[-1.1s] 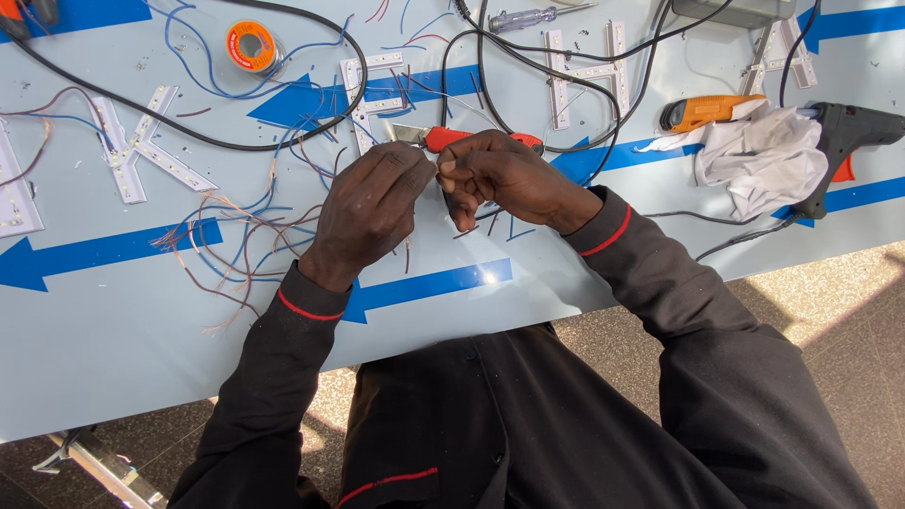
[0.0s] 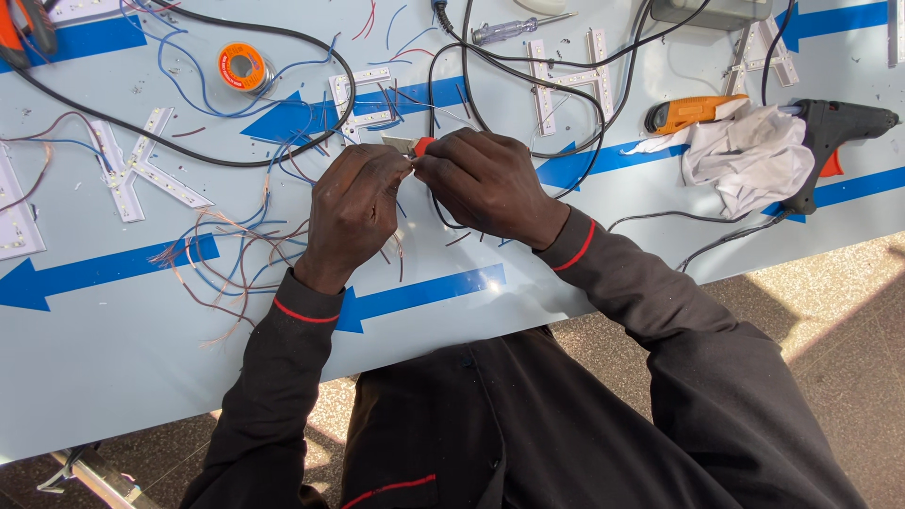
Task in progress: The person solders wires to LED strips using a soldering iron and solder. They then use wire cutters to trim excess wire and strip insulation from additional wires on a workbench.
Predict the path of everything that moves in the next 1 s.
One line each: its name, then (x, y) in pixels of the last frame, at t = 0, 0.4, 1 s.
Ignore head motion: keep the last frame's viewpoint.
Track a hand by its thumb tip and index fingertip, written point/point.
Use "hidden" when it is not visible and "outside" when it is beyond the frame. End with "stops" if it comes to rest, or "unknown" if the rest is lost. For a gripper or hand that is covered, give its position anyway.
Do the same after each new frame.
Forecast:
short thin wire piece: (410, 160) (396, 163) (250, 160)
left hand: (403, 165)/(411, 162) (388, 164)/(394, 161) (227, 139)/(223, 134)
right hand: (422, 171)/(415, 165) (415, 161)/(400, 180) outside

